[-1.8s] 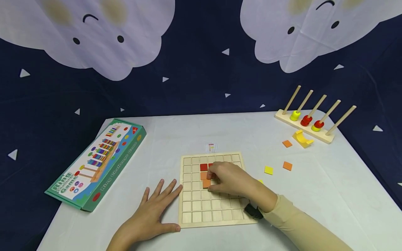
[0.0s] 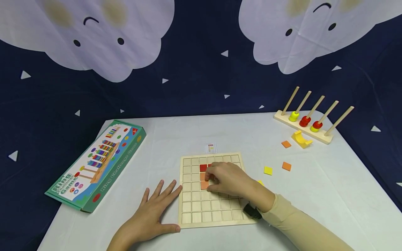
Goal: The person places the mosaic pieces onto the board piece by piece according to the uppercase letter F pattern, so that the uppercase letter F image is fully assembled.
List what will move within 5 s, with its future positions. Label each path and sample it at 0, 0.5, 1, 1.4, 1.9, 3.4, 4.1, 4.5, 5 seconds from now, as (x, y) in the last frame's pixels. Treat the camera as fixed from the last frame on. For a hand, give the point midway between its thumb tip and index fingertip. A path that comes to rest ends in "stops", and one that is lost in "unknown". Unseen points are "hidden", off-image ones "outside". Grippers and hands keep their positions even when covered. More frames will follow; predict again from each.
orange square tile: (286, 167) (286, 167) (286, 167) (286, 167) (286, 167) (287, 167) (279, 166) (267, 167) (248, 172)
right hand: (209, 186) (224, 176) (250, 163) (271, 161) (283, 166) (286, 170) (278, 168) (266, 169) (248, 174)

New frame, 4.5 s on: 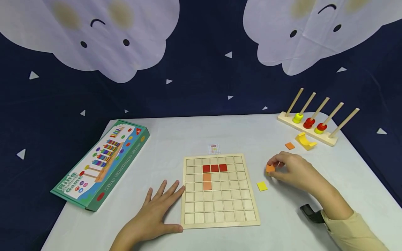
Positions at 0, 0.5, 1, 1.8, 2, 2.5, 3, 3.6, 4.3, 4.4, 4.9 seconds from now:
orange square tile: (270, 169) (251, 174) (230, 183) (211, 195) stops
right hand: (269, 170) (251, 176) (230, 185) (211, 197) (210, 197) (209, 197) (209, 198) (211, 196) (253, 161) (261, 156) (285, 148)

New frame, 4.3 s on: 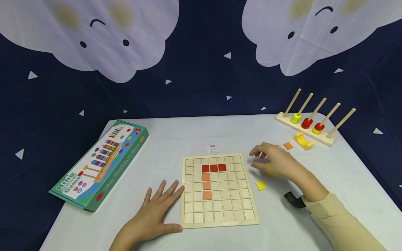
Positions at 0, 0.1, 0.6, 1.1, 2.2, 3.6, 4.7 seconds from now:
orange square tile: (288, 146) (288, 146) (288, 146) (288, 146) (288, 148) (285, 148) (254, 162)
right hand: (252, 161) (260, 156) (283, 148) (286, 149) (288, 150) (287, 150) (255, 165)

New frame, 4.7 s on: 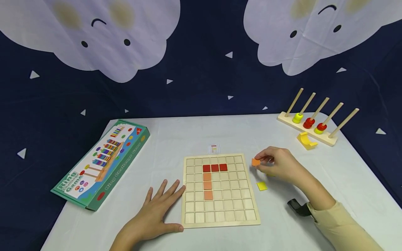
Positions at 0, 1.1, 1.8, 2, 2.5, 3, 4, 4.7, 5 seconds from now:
orange square tile: (256, 162) (214, 203) (213, 204) (211, 204) stops
right hand: (257, 165) (215, 205) (214, 205) (213, 205) (211, 206) (210, 207) (210, 207) (224, 197) (235, 190)

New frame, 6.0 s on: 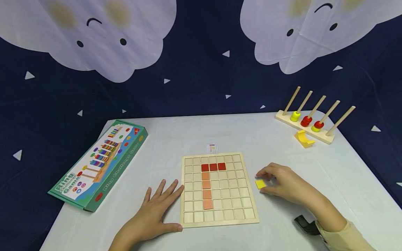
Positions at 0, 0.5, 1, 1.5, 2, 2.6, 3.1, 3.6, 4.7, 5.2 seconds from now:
yellow square tile: (261, 184) (260, 184) (261, 185) (259, 182) (249, 179) (230, 181) (219, 182) (215, 183) hidden hidden
right hand: (258, 185) (260, 187) (262, 186) (261, 184) (252, 181) (232, 183) (222, 185) (218, 186) (215, 195) (212, 204)

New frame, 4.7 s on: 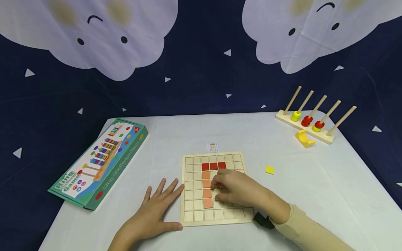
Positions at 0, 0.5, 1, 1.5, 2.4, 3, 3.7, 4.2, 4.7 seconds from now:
yellow square tile: (269, 169) (269, 169) (269, 169) (269, 169) (269, 169) (270, 169) (269, 168) (263, 167) (250, 171)
right hand: (215, 195) (212, 203) (212, 205) (210, 205) (263, 165) (270, 169) (271, 170) (265, 170) (252, 174)

